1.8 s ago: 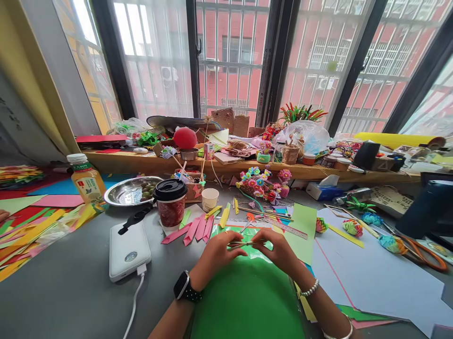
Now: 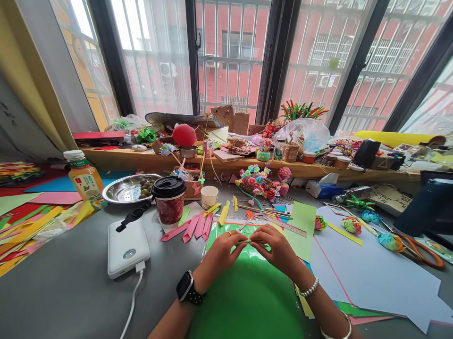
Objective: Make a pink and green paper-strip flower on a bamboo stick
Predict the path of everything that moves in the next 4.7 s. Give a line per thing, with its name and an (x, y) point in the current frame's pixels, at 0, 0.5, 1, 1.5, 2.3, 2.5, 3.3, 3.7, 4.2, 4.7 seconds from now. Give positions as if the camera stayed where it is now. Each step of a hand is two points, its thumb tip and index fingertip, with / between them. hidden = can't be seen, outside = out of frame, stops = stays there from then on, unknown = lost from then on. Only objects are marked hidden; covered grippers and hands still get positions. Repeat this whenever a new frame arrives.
tied bundle of folded green and pink paper strips: (248, 241) (248, 238) (243, 234) (239, 233) (236, 231) (239, 234) (242, 239) (245, 235) stops
left hand: (245, 244)/(250, 242) (244, 238)/(243, 235) (241, 232)/(236, 225) (238, 228)/(242, 229) (238, 227)/(240, 233) (240, 229)/(241, 233) (244, 231)/(247, 237) (247, 236)/(247, 230) (250, 240)/(249, 231) (249, 239)/(249, 230)
right hand: (252, 243)/(250, 244) (253, 242)/(252, 239) (244, 245)/(246, 242) (242, 240)/(248, 254) (240, 241)/(242, 252) (245, 234)/(246, 246) (244, 239)/(245, 250) (248, 235)/(249, 242) (253, 235)/(250, 236) (252, 236)/(251, 238)

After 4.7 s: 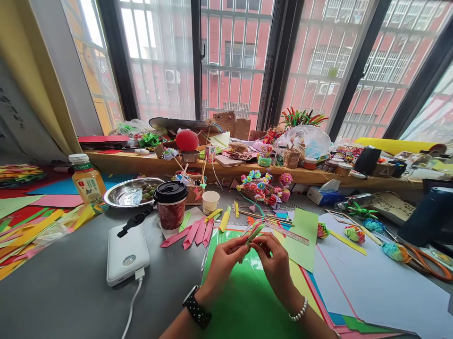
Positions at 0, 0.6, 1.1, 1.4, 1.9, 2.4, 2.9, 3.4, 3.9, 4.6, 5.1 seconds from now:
left hand: (252, 247)/(251, 237) (247, 246)/(250, 234) (245, 243)/(243, 237) (245, 243)/(243, 236) (244, 240)/(237, 228) (245, 242)/(233, 227) (246, 243)/(233, 232) (246, 242)/(232, 220) (248, 244)/(235, 221) (246, 243)/(235, 225) (240, 237)/(236, 232)
right hand: (254, 243)/(253, 246) (259, 239)/(264, 223) (259, 237)/(260, 236) (257, 241)/(259, 238) (253, 248)/(256, 242) (253, 251)/(254, 240) (253, 251)/(252, 244) (252, 250)/(252, 246) (253, 251)/(253, 249) (252, 249)/(252, 248) (246, 254)/(248, 247)

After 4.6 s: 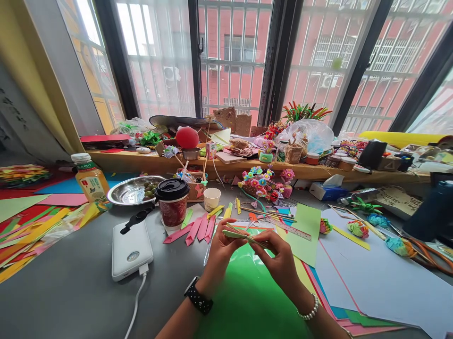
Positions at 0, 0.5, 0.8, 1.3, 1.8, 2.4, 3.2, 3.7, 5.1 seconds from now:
tied bundle of folded green and pink paper strips: (248, 236) (244, 237) (244, 235) (245, 237) (245, 237) (250, 239) (249, 244) (249, 246) (248, 235)
left hand: (247, 239)/(236, 221) (241, 233)/(237, 229) (241, 232)/(238, 226) (242, 234)/(240, 231) (243, 235)/(243, 232) (246, 245)/(246, 236) (247, 249)/(253, 246) (246, 248)/(253, 247) (244, 235)/(240, 227)

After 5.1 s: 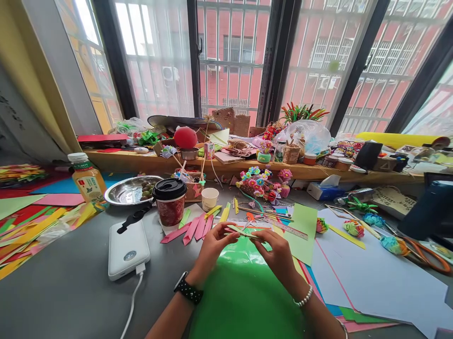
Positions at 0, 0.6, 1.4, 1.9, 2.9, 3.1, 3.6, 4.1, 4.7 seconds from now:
left hand: (240, 234)/(237, 226) (240, 232)/(235, 233) (242, 234)/(238, 233) (243, 237)/(233, 226) (243, 242)/(234, 222) (244, 241)/(236, 222) (245, 239)/(243, 233) (244, 238)/(248, 236) (243, 238)/(247, 237)
right hand: (253, 239)/(250, 237) (248, 244)/(247, 241) (250, 243)/(247, 238) (249, 244)/(243, 240) (250, 243)/(249, 242) (248, 245)/(249, 244) (246, 243)/(246, 246) stops

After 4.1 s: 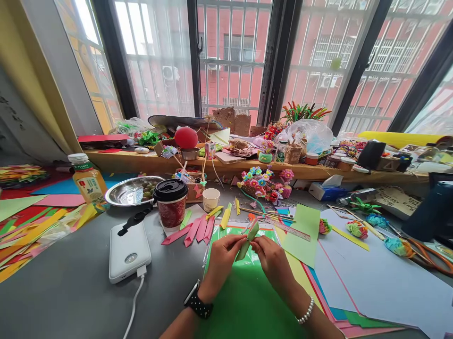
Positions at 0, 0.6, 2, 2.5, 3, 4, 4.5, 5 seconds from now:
left hand: (247, 240)/(250, 238) (246, 240)/(249, 240) (253, 246)/(251, 241) (253, 249)/(250, 248) (254, 248)/(250, 249) (258, 251)/(254, 247) (257, 251)/(257, 250) (245, 236)/(241, 230)
right hand: (253, 241)/(250, 248) (254, 244)/(250, 250) (255, 242)/(251, 245) (258, 243)/(252, 244) (257, 243)/(253, 242) (253, 239)/(251, 240) (262, 231)/(260, 235) (266, 230)/(265, 229)

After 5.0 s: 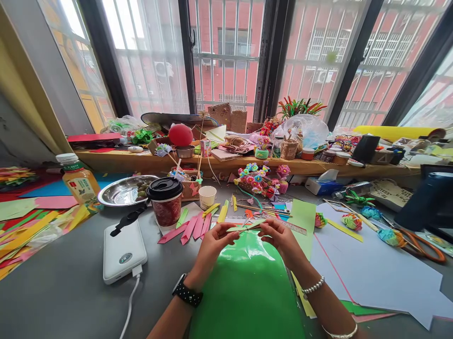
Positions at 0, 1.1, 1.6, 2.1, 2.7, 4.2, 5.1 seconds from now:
tied bundle of folded green and pink paper strips: (246, 228) (245, 229) (245, 229) (245, 229) (243, 230) (239, 243) (245, 238)
left hand: (241, 233)/(237, 226) (233, 227)/(233, 226) (232, 226)/(233, 226) (230, 225)/(231, 224) (231, 227)/(230, 225) (243, 235)/(247, 243) (245, 244)/(246, 240)
right hand: (262, 225)/(260, 225) (259, 226)/(255, 228) (261, 227)/(256, 230) (262, 226)/(259, 231) (259, 228)/(255, 236) (250, 246)/(246, 240) (249, 238)/(250, 237)

